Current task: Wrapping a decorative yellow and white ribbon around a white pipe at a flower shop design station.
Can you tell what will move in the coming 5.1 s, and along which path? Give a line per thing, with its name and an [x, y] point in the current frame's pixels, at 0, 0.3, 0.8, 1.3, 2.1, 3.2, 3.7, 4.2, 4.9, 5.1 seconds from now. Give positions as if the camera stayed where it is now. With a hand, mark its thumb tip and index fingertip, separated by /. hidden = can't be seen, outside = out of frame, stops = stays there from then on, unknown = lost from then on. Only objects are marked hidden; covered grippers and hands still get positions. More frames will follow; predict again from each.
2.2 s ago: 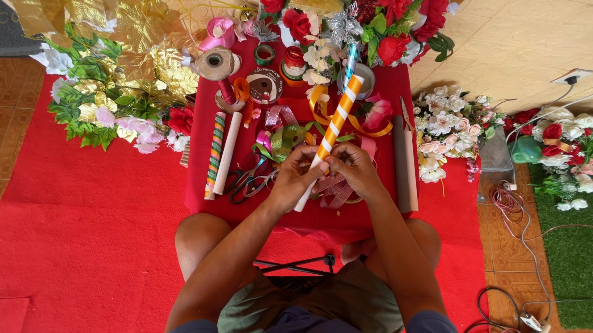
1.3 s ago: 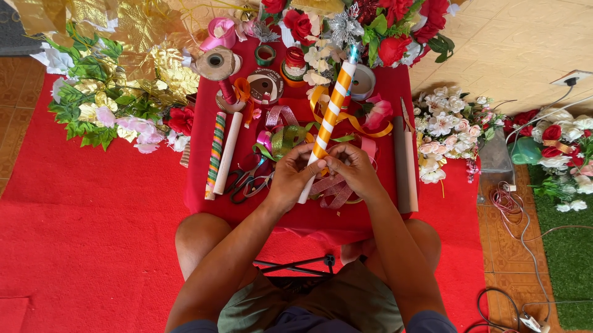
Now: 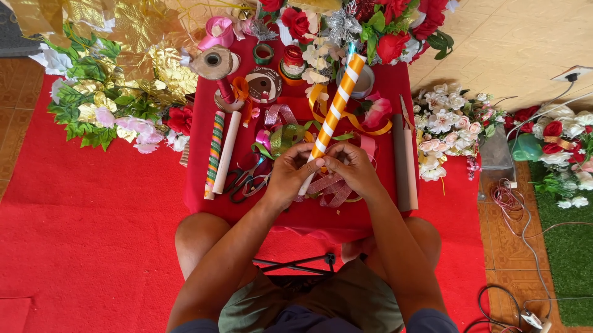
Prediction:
white pipe with yellow spiral ribbon: [329, 125] [330, 123] [329, 125] [332, 124] [318, 117] [318, 116] [295, 127] [288, 122] [270, 116] [264, 115]
left hand: [322, 160]/[315, 145] [318, 155]/[321, 145] [328, 167]/[322, 152] [324, 162]/[321, 151] [314, 151]/[322, 144] [312, 149]/[317, 142] [308, 152]/[314, 144] [312, 153]/[313, 141] [302, 141]/[298, 132] [297, 137]/[292, 128]
right hand: [324, 159]/[327, 159] [324, 160]/[328, 159] [322, 163]/[326, 161] [324, 162]/[326, 161] [324, 163]/[328, 158] [322, 166]/[327, 159] [325, 161]/[327, 151] [320, 168]/[313, 160] [339, 164]/[333, 149] [333, 165]/[332, 152]

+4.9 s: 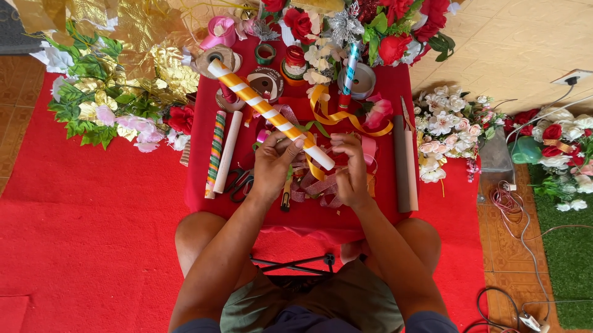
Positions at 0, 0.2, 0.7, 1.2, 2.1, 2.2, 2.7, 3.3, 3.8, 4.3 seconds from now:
white pipe with yellow spiral ribbon: [271, 115] [265, 113] [255, 112] [254, 111] [266, 110] [267, 110] [269, 110] [274, 114] [276, 119] [268, 135]
left hand: [304, 141]/[300, 131] [298, 136]/[293, 127] [293, 133]/[287, 124] [293, 133]/[286, 124] [298, 135]/[292, 128] [299, 137]/[293, 129] [300, 137]/[295, 128] [304, 142]/[303, 127] [307, 146]/[308, 128] [317, 154]/[303, 135]
right hand: [339, 164]/[334, 149] [334, 164]/[333, 152] [322, 159]/[323, 146] [320, 165]/[327, 140] [330, 156]/[340, 135] [330, 156]/[339, 136] [332, 153]/[340, 135] [333, 148]/[339, 134] [334, 147]/[339, 135] [334, 146]/[344, 138]

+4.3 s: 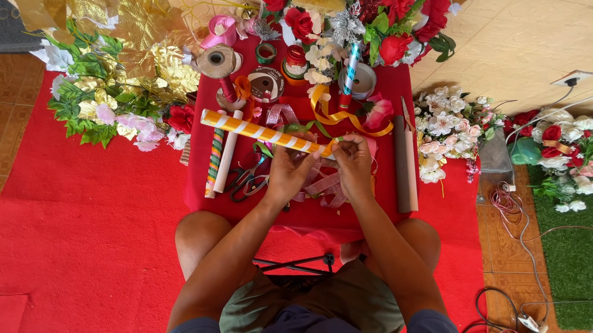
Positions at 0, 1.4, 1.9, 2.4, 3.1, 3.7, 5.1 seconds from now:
white pipe with yellow spiral ribbon: [269, 135] [254, 126] [255, 123] [251, 127] [250, 131] [257, 139] [299, 153]
left hand: [318, 154]/[304, 135] [316, 152]/[288, 124] [317, 154]/[294, 124] [319, 155]/[295, 122] [322, 158]/[301, 127] [326, 162]/[312, 134] [321, 208]/[314, 186]
right hand: [335, 146]/[344, 139] [325, 159]/[327, 147] [324, 163]/[331, 151] [321, 165]/[329, 152] [327, 156]/[331, 148] [329, 159]/[334, 150] [310, 219]/[308, 201]

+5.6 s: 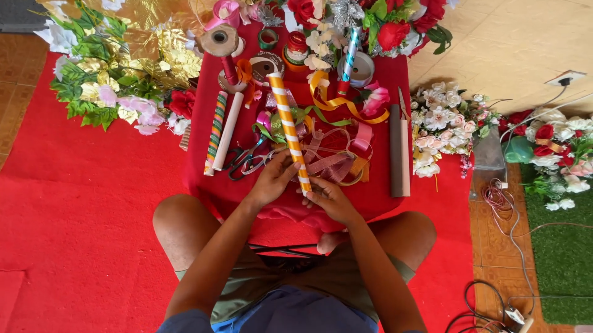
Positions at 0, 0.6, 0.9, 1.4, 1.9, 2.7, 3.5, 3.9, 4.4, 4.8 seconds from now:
white pipe with yellow spiral ribbon: [290, 134] [297, 141] [285, 148] [280, 156] [277, 156] [274, 160] [272, 162] [277, 156] [286, 140] [272, 89]
left hand: [298, 163]/[304, 150] [289, 159]/[294, 155] [291, 153]/[300, 148] [290, 165]/[292, 159] [266, 162]/[280, 159] [239, 117]/[250, 113] [231, 115]/[252, 125] [231, 110]/[266, 108] [282, 129]/[298, 127] [268, 79]/[287, 83]
right hand: [307, 194]/[302, 179] [306, 202]/[301, 186] [301, 204]/[295, 189] [295, 210]/[292, 195] [294, 207]/[294, 189] [294, 207]/[294, 191] [293, 209]/[295, 193] [295, 209]/[296, 193] [297, 200]/[297, 186] [336, 163]/[329, 155]

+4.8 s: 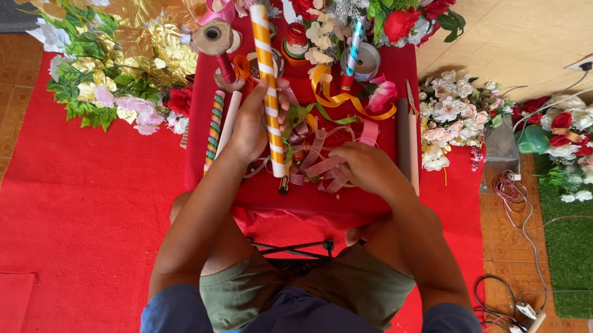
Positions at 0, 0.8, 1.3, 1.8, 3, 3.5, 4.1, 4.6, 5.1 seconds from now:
white pipe with yellow spiral ribbon: [270, 92] [292, 144] [302, 162] [281, 147] [311, 174] [309, 173] [310, 179] [308, 182] [303, 180]
sheer pink glitter ribbon: [326, 166] [349, 157] [354, 156] [329, 169] [343, 163] [343, 162] [337, 166] [337, 172] [334, 171]
left hand: [264, 82]/[286, 84] [293, 125]/[303, 128] [311, 142]/[316, 142] [301, 129]/[292, 129] [319, 148]/[329, 154] [321, 149]/[321, 146] [324, 160]/[320, 155] [331, 166]/[314, 141] [326, 160]/[328, 128]
right hand: [340, 167]/[332, 158] [374, 142]/[375, 142] [371, 135]/[375, 138] [322, 158]/[332, 149] [352, 124]/[347, 124] [351, 126]/[350, 122] [340, 128]/[346, 114] [334, 136]/[341, 114] [332, 136]/[340, 118]

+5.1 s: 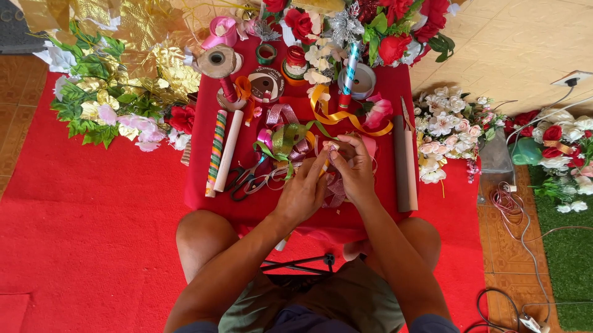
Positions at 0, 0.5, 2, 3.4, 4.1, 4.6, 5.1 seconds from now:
white pipe with yellow spiral ribbon: [305, 196] [302, 192] [296, 188] [295, 187] [293, 204] stops
left hand: [327, 177]/[329, 146] [319, 169]/[323, 140] [318, 180]/[337, 159] [318, 180]/[314, 139] [320, 162]/[320, 170] [311, 154]/[319, 170] [310, 153]/[317, 169]
right hand: [332, 153]/[339, 136] [335, 151]/[342, 135] [353, 154]/[344, 138] [333, 160]/[336, 142] [325, 168]/[326, 150] [327, 172]/[331, 148] [328, 170]/[333, 149]

